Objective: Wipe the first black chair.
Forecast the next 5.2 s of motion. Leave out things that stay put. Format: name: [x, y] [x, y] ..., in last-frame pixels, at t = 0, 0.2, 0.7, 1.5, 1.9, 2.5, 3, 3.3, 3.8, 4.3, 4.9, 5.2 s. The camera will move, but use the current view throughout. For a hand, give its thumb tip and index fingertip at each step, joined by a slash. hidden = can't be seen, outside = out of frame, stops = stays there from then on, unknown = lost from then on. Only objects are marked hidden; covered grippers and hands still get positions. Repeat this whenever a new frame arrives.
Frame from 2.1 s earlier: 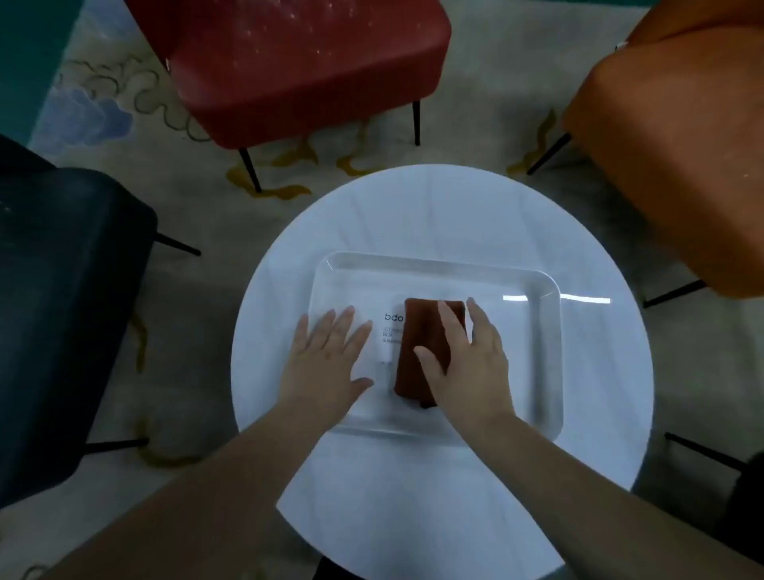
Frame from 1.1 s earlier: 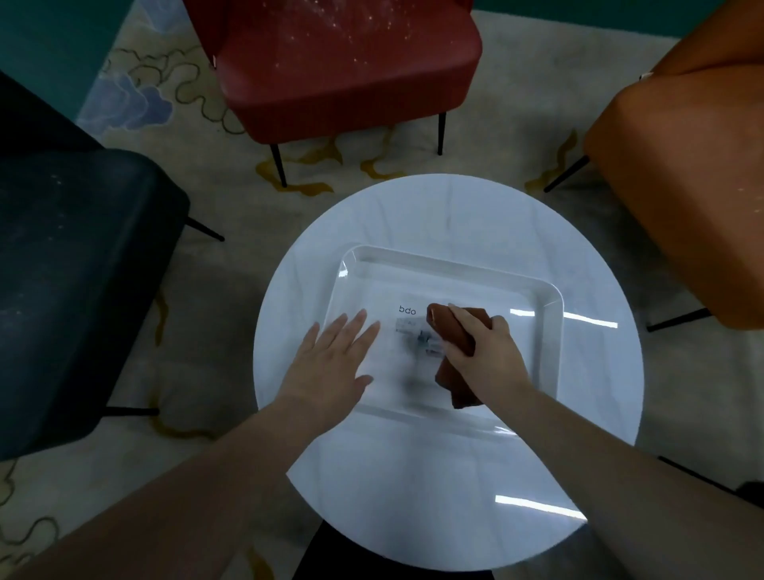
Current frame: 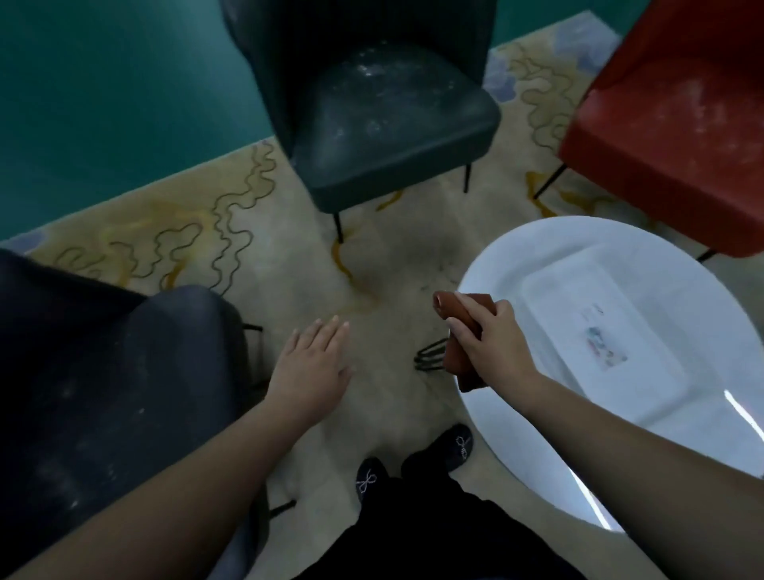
reddish-brown cleaning sponge: [468, 337] [388, 348] [247, 345] [77, 439] [20, 463] [53, 511] [123, 525] [146, 533] [147, 535] [143, 512] [180, 481] [167, 472]
left hand: [352, 361]/[344, 316] [281, 396]/[263, 352] [160, 476]/[114, 456] outside outside [126, 571]/outside [176, 553]/outside [184, 551]/outside [187, 548]/outside [194, 540]/[173, 574] [194, 531]/[171, 564] [198, 524]/[175, 559]
right hand: [452, 315]/[457, 287] [364, 330]/[367, 298] [216, 346]/[202, 318] [36, 463]/[1, 454] outside [42, 533]/[16, 557] [132, 536]/[112, 546] [158, 534]/[138, 561] [160, 535]/[143, 558] [153, 516]/[136, 534] [195, 481]/[174, 500] [176, 479]/[153, 494]

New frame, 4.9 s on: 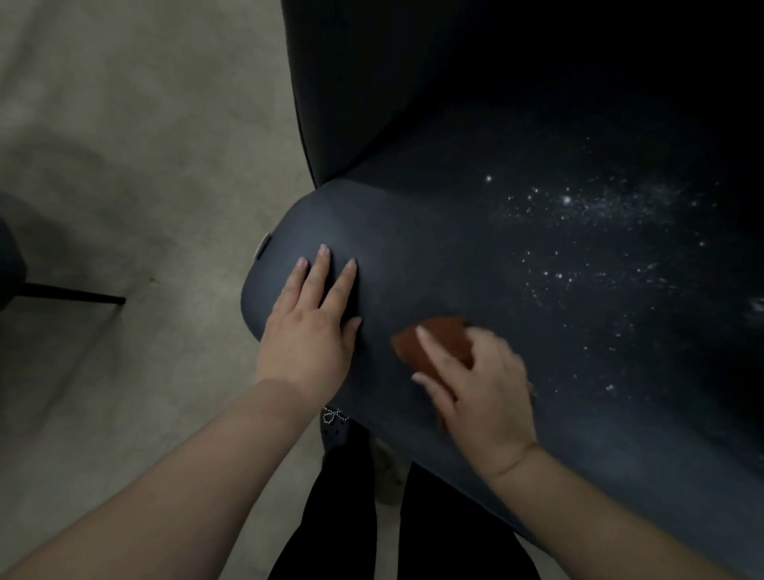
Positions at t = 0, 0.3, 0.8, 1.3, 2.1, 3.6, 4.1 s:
reddish-brown cleaning sponge: [439, 356] [474, 350] [493, 332] [497, 322] [517, 275] [494, 229] [530, 194]
left hand: [355, 314]/[348, 257] [358, 324]/[349, 265] [368, 315]/[361, 258] [423, 307]/[401, 243] [453, 272]/[431, 210] [457, 236]/[444, 172] [467, 217]/[444, 152]
right hand: [417, 373]/[423, 328] [450, 352]/[463, 310] [461, 333]/[482, 291] [473, 331]/[482, 286] [490, 282]/[500, 242] [470, 237]/[478, 207] [510, 194]/[515, 163]

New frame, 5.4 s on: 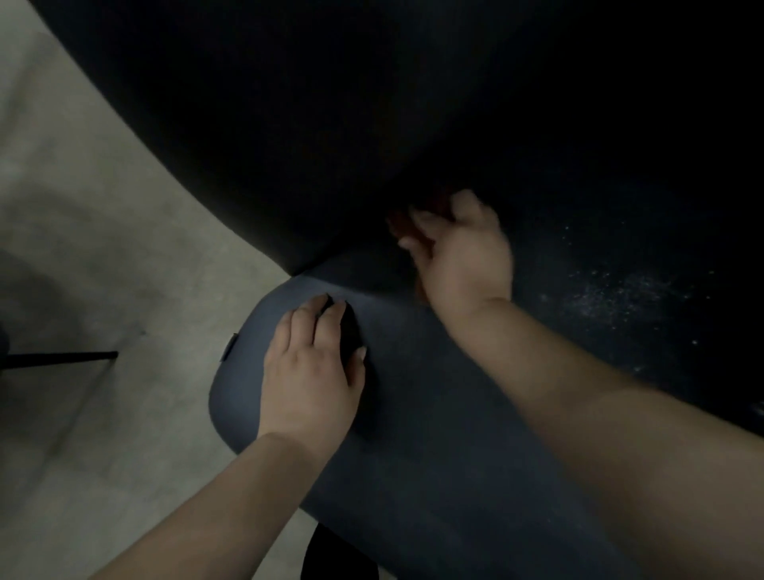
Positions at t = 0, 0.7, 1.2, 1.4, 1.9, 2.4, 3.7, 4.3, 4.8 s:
reddish-brown cleaning sponge: [427, 234] [447, 244] [587, 275] [587, 256] [615, 227] [636, 277] [570, 383] [577, 423] [609, 478]
left hand: [357, 349]/[333, 307] [384, 356]/[349, 300] [482, 307]/[463, 239] [499, 291]/[487, 229] [504, 281]/[502, 222] [503, 285]/[504, 229] [472, 382]/[477, 319] [469, 408]/[476, 344] [471, 431]/[480, 365]
right hand: [409, 233]/[415, 206] [426, 242]/[427, 211] [565, 278]/[573, 244] [570, 248]/[582, 216] [600, 215]/[611, 186] [615, 268]/[632, 236] [549, 376]/[564, 346] [554, 415]/[576, 387] [586, 467]/[609, 439]

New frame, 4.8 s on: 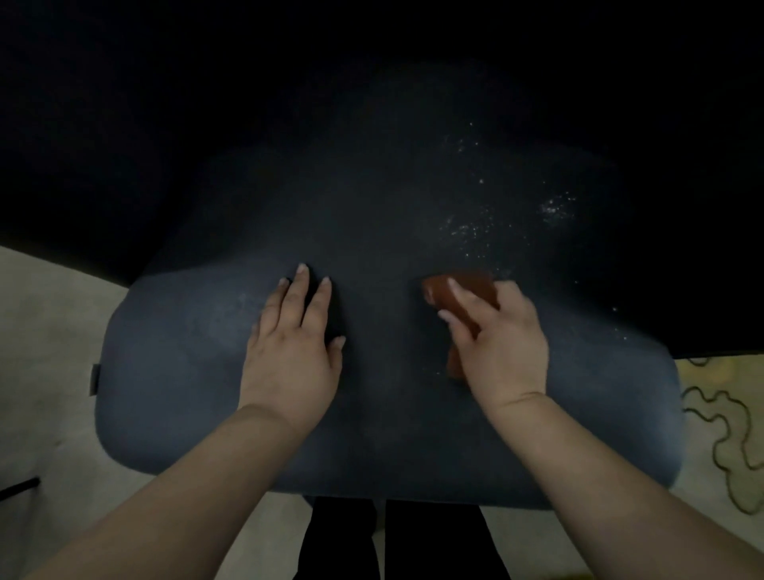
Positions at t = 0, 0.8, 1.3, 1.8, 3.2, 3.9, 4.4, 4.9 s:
reddish-brown cleaning sponge: [463, 313] [424, 394] [392, 420] [554, 420] [502, 450] [557, 416] [601, 381] [555, 373]
left hand: [339, 334]/[321, 277] [357, 353]/[348, 292] [345, 361]/[336, 304] [392, 361]/[383, 302] [368, 350]/[360, 299] [411, 352]/[400, 298] [434, 344]/[413, 288] [436, 344]/[415, 288]
right hand: [444, 315]/[450, 284] [410, 408]/[416, 372] [379, 428]/[385, 393] [539, 408]/[558, 381] [475, 445]/[504, 412] [540, 403]/[563, 370] [590, 365]/[612, 336] [538, 362]/[557, 328]

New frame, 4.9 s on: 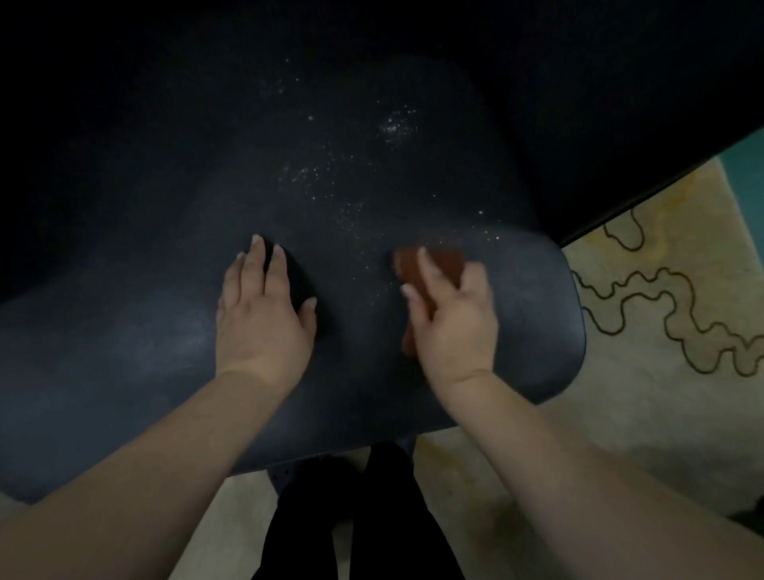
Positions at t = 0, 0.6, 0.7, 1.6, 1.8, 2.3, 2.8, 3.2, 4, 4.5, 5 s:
reddish-brown cleaning sponge: [427, 291] [441, 268] [396, 292] [335, 316] [404, 261] [433, 277] [485, 240] [460, 227] [428, 231] [359, 277] [363, 263]
left hand: [307, 296]/[270, 246] [306, 296]/[271, 244] [305, 295]/[270, 241] [264, 300]/[253, 246] [267, 294]/[255, 243] [285, 290]/[273, 239] [300, 274]/[286, 227] [299, 275]/[284, 228] [271, 293]/[260, 246] [247, 311]/[235, 261] [223, 309]/[214, 259]
right hand: [407, 284]/[421, 245] [419, 263]/[437, 228] [373, 289]/[384, 250] [319, 329]/[313, 289] [384, 257]/[393, 220] [417, 271]/[430, 237] [472, 222]/[492, 192] [450, 212]/[469, 183] [407, 219]/[418, 182] [342, 281]/[340, 244] [344, 258]/[349, 219]

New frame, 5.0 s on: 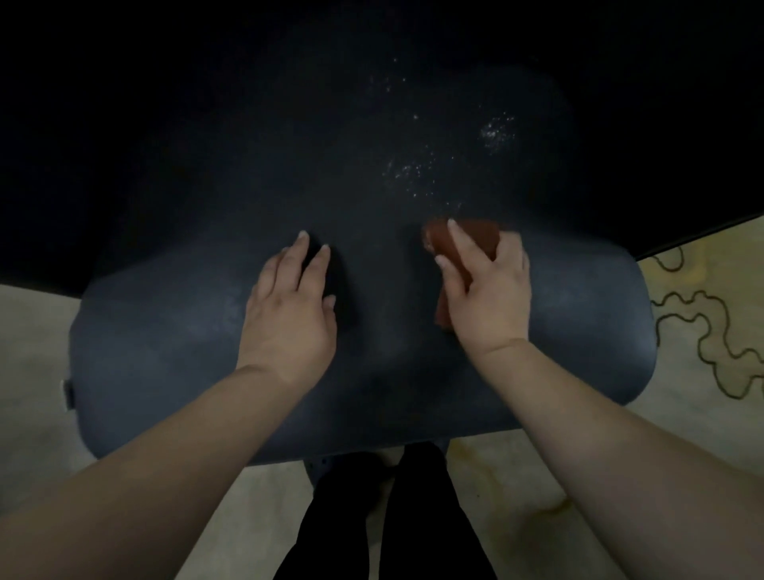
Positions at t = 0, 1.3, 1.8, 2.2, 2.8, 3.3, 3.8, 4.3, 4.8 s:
reddish-brown cleaning sponge: [462, 261] [501, 301] [495, 273] [471, 220] [482, 171] [409, 175] [405, 158] [414, 160] [495, 123]
left hand: [326, 295]/[319, 246] [329, 284]/[323, 236] [320, 272]/[315, 222] [333, 238]/[317, 178] [345, 194]/[318, 135] [334, 191]/[309, 132] [324, 172]/[299, 107] [318, 174]/[294, 113] [331, 162]/[310, 100]
right hand: [444, 255]/[452, 218] [486, 317]/[497, 272] [475, 268]/[500, 230] [437, 220]/[458, 178] [456, 178]/[471, 136] [392, 191]/[388, 146] [383, 173]/[384, 128] [394, 171]/[398, 127] [477, 122]/[501, 83]

